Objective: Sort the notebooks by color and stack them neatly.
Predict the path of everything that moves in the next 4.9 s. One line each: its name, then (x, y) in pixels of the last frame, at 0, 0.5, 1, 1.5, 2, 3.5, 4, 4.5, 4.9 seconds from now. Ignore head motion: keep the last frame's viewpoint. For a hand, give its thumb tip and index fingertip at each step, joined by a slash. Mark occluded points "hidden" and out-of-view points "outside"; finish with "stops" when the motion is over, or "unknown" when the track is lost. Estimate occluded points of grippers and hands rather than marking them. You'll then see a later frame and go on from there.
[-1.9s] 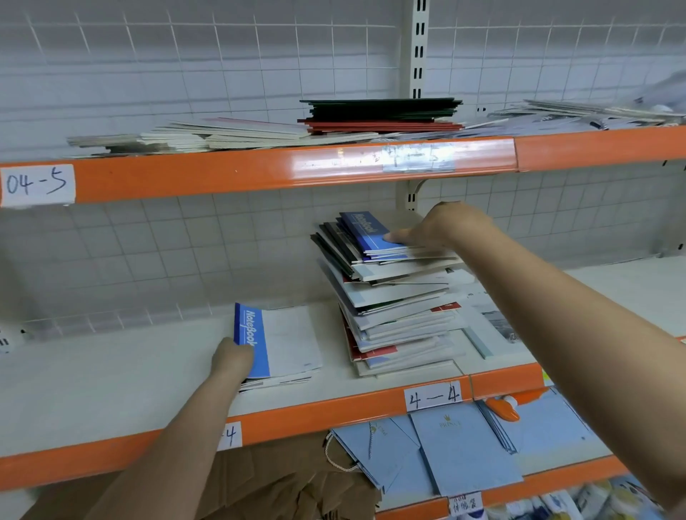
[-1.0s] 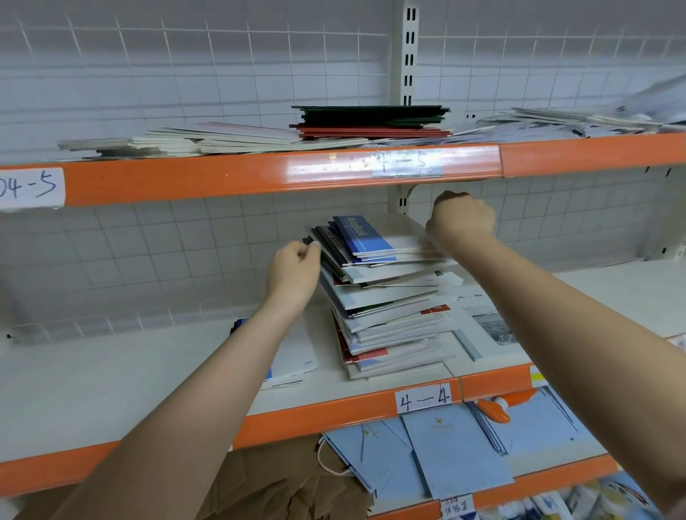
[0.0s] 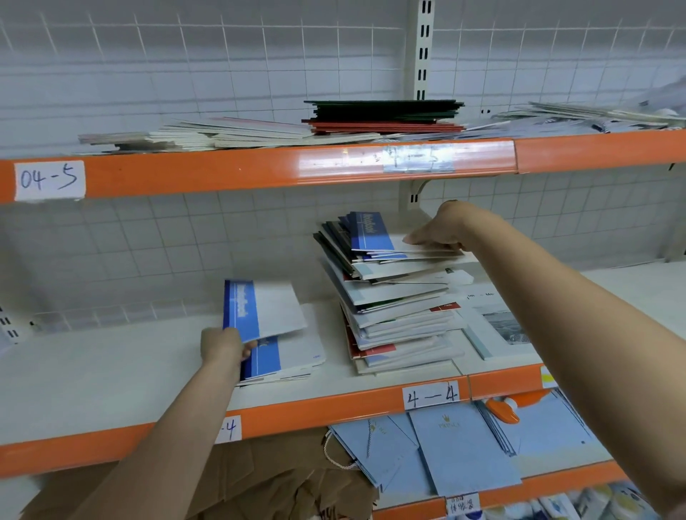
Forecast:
blue and white notebook: (264, 310) (282, 339) (288, 350) (288, 350) hidden hidden hidden hidden hidden
blue and white notebook: (394, 231) (390, 229) (352, 237) (271, 302) (285, 341) hidden hidden hidden hidden
blue and white notebook: hidden hidden hidden (397, 231) (394, 232) (281, 342) (282, 362) (282, 362) hidden
blue and white notebook: hidden hidden hidden hidden hidden (388, 233) (338, 243) (274, 333) (281, 345)
left hand: (227, 343)/(233, 333) (257, 361)/(244, 359) (328, 242)/(333, 245) (246, 320)/(250, 305) (264, 324)/(246, 330) (255, 332)/(237, 341) (310, 254)/(310, 248) (244, 338)/(251, 331) (256, 343)/(232, 341)
right hand: (406, 242)/(435, 240) (435, 223)/(434, 228) (395, 230)/(392, 222) (392, 239)/(439, 226) (410, 240)/(440, 233) (430, 233)/(431, 239) (393, 223)/(394, 235) (392, 241)/(443, 230) (445, 236)/(451, 236)

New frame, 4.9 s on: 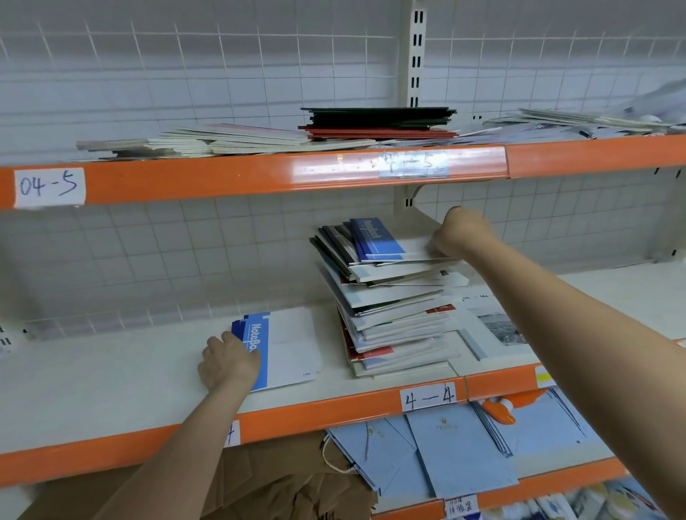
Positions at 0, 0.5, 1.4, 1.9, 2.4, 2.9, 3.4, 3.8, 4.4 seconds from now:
blue and white notebook: (398, 234) (335, 241) (277, 344) (283, 366) (283, 366) hidden hidden hidden hidden
blue and white notebook: hidden hidden (398, 234) (328, 250) (274, 343) (273, 352) (278, 359) (278, 359) hidden
gray and white notebook: hidden hidden hidden hidden (398, 238) (400, 234) (323, 240) (269, 296) (273, 355)
left hand: (254, 347)/(230, 346) (302, 257)/(305, 255) (249, 355)/(230, 350) (297, 261)/(299, 254) (243, 344)/(245, 341) (250, 346)/(227, 343) (303, 245)/(310, 245) (249, 302)/(244, 299) (250, 349)/(224, 344)
right hand: (440, 239)/(446, 240) (382, 233)/(382, 240) (438, 230)/(436, 236) (384, 227)/(384, 238) (395, 243)/(439, 240) (438, 232)/(444, 229) (373, 237)/(373, 241) (390, 245)/(428, 245) (429, 228)/(429, 228)

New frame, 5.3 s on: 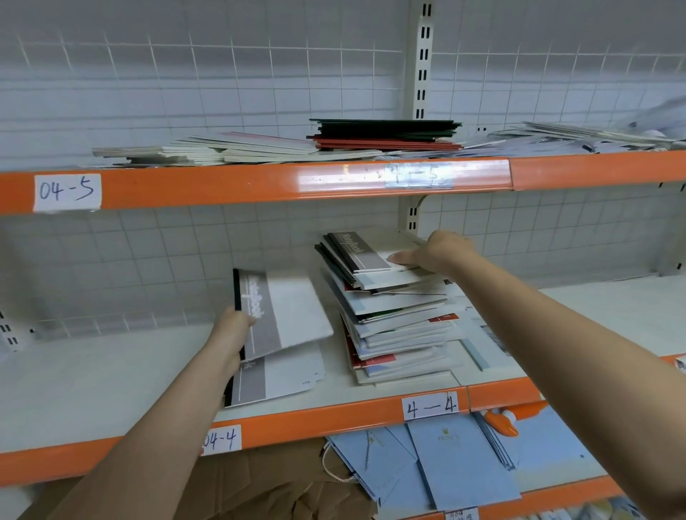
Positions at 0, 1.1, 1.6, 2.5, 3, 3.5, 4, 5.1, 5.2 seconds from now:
gray and white notebook: (281, 312) (282, 364) (282, 364) hidden hidden hidden hidden hidden hidden
gray and white notebook: (382, 249) (344, 246) (270, 309) (275, 369) (275, 369) hidden hidden hidden hidden
gray and white notebook: hidden hidden (378, 251) (323, 243) (275, 328) (283, 355) (304, 364) stops
white notebook with landscape photo: hidden hidden hidden hidden (383, 258) (393, 255) (412, 254) (492, 334) (495, 337)
left hand: (251, 322)/(254, 311) (313, 249)/(323, 251) (246, 324)/(252, 315) (296, 247)/(308, 252) (244, 333)/(253, 329) (270, 327)/(247, 330) (347, 254)/(348, 277) (370, 261)/(356, 273) (369, 260)/(346, 270)
right hand: (388, 254)/(423, 251) (389, 243)/(387, 246) (383, 261)/(418, 250) (370, 242)/(366, 250) (387, 262)/(431, 255) (429, 248)/(450, 258) (471, 251)/(471, 256) (541, 330)/(547, 326) (522, 326)/(532, 311)

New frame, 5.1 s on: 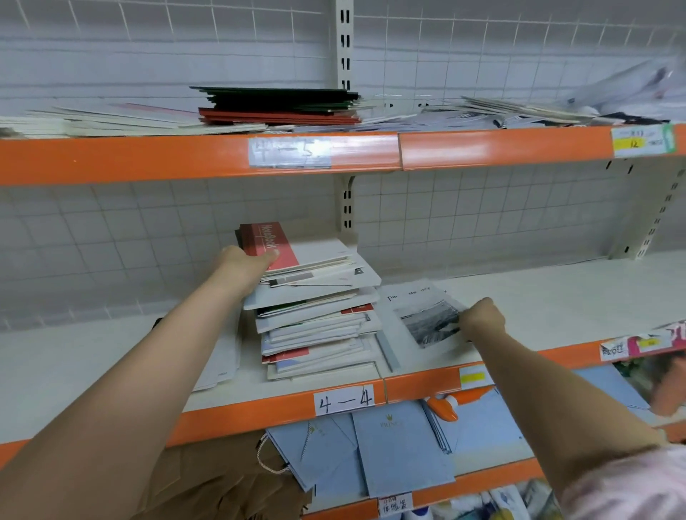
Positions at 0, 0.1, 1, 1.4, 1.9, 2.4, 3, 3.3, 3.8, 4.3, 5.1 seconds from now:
white notebook with landscape photo: (424, 323) (427, 325) (410, 333) stops
red and white notebook: (295, 244) (295, 244) (296, 246) (292, 245) (190, 256) (193, 343) (127, 364) (127, 364) hidden hidden hidden
red and white notebook: hidden hidden hidden hidden (281, 245) (289, 244) (272, 240) (198, 255) (190, 342) (181, 350) hidden
green and white notebook: hidden hidden hidden hidden hidden hidden hidden (279, 249) (271, 246) (194, 239) (183, 350)
left hand: (278, 250)/(258, 263) (277, 248)/(256, 259) (273, 245)/(250, 273) (258, 249)/(247, 268) (144, 287)/(151, 281) (157, 378)/(153, 377) (238, 253)/(246, 264) (155, 280)/(164, 277) (149, 361)/(133, 361) (172, 256)/(177, 248) (162, 335)/(140, 338)
right hand: (470, 318)/(478, 313) (452, 315)/(465, 299) (402, 297)/(408, 302) (293, 239)/(328, 246) (294, 247)/(335, 237) (330, 244)/(345, 246) (327, 228)/(326, 234) (333, 236)/(327, 241) (330, 238)/(323, 244) (285, 228)/(294, 243) (341, 242)/(344, 245)

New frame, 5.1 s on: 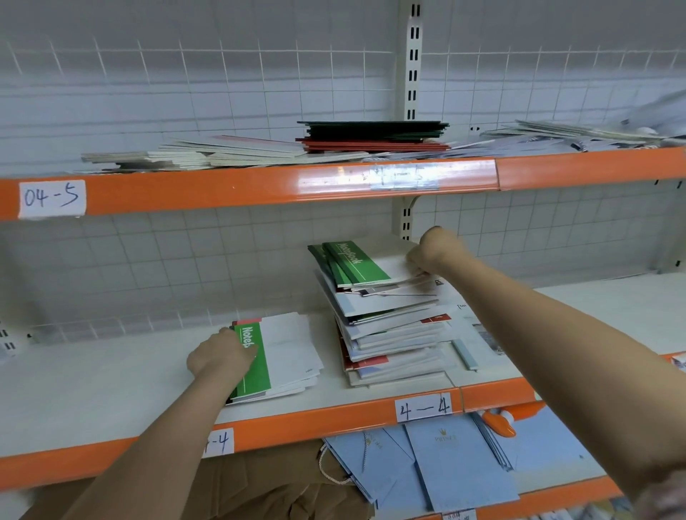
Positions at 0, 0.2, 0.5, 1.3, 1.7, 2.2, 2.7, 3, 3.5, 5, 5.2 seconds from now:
green and white notebook: (374, 261) (370, 258) (339, 248) (276, 354) (285, 362) (285, 362) hidden hidden hidden hidden hidden
green and white notebook: hidden hidden (371, 276) (376, 262) (358, 259) (267, 294) (273, 352) (278, 365) (278, 365) hidden hidden
green and white notebook: hidden hidden hidden hidden (380, 273) (380, 273) (364, 259) (333, 262) (261, 315) (291, 359) (291, 359)
green and white notebook: hidden hidden hidden hidden hidden hidden hidden hidden (362, 261) (347, 263) (332, 263)
left hand: (251, 342)/(230, 345) (285, 284)/(285, 305) (310, 268)/(313, 267) (253, 343)/(235, 340) (323, 260)/(330, 284) (224, 324)/(235, 320) (241, 353)/(234, 358) (304, 262)/(312, 277) (228, 329)/(238, 319) (322, 267)/(314, 278) (298, 271)/(301, 273)
right hand: (419, 256)/(424, 259) (421, 243)/(419, 254) (384, 244)/(378, 252) (426, 256)/(426, 259) (398, 239)/(396, 253) (375, 270)/(417, 260) (409, 252)/(405, 259) (378, 254)/(378, 254) (372, 267)/(407, 262) (382, 256)/(386, 260) (386, 244)/(386, 254)

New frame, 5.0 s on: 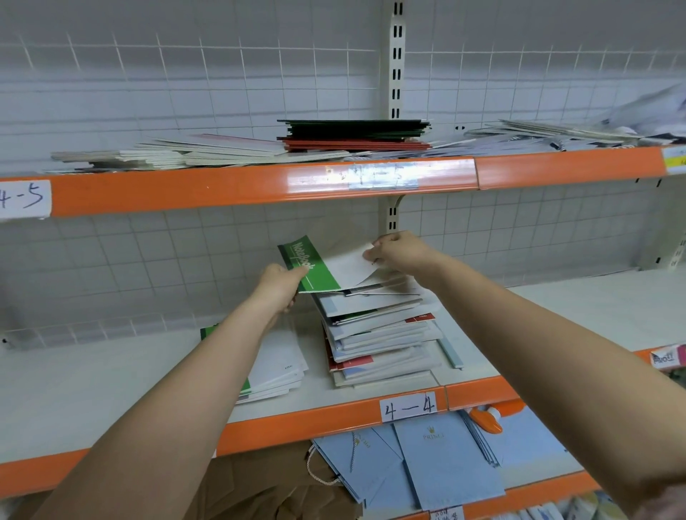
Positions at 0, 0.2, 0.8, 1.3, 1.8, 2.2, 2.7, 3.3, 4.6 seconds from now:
green and white notebook: (329, 263) (315, 263) (235, 301) (257, 355) (263, 363) (263, 363) hidden hidden hidden
green and white notebook: hidden hidden (329, 264) (332, 264) (308, 266) (252, 293) (256, 354) (272, 360) hidden
blue and white notebook: hidden hidden hidden hidden hidden (347, 263) (352, 261) (304, 270) (272, 362)
left hand: (305, 267)/(297, 278) (281, 271)/(284, 273) (204, 321)/(217, 317) (224, 374)/(215, 369) (286, 271)/(295, 275) (216, 312)/(220, 308) (216, 367)/(203, 372) (275, 283)/(275, 278) (275, 281)/(279, 279)
right hand: (365, 255)/(369, 260) (369, 244)/(369, 254) (349, 274)/(371, 281) (352, 278)/(357, 273) (357, 266)/(353, 270) (355, 265)/(384, 260) (379, 268)/(382, 271) (363, 252)/(361, 259) (352, 259)/(350, 263)

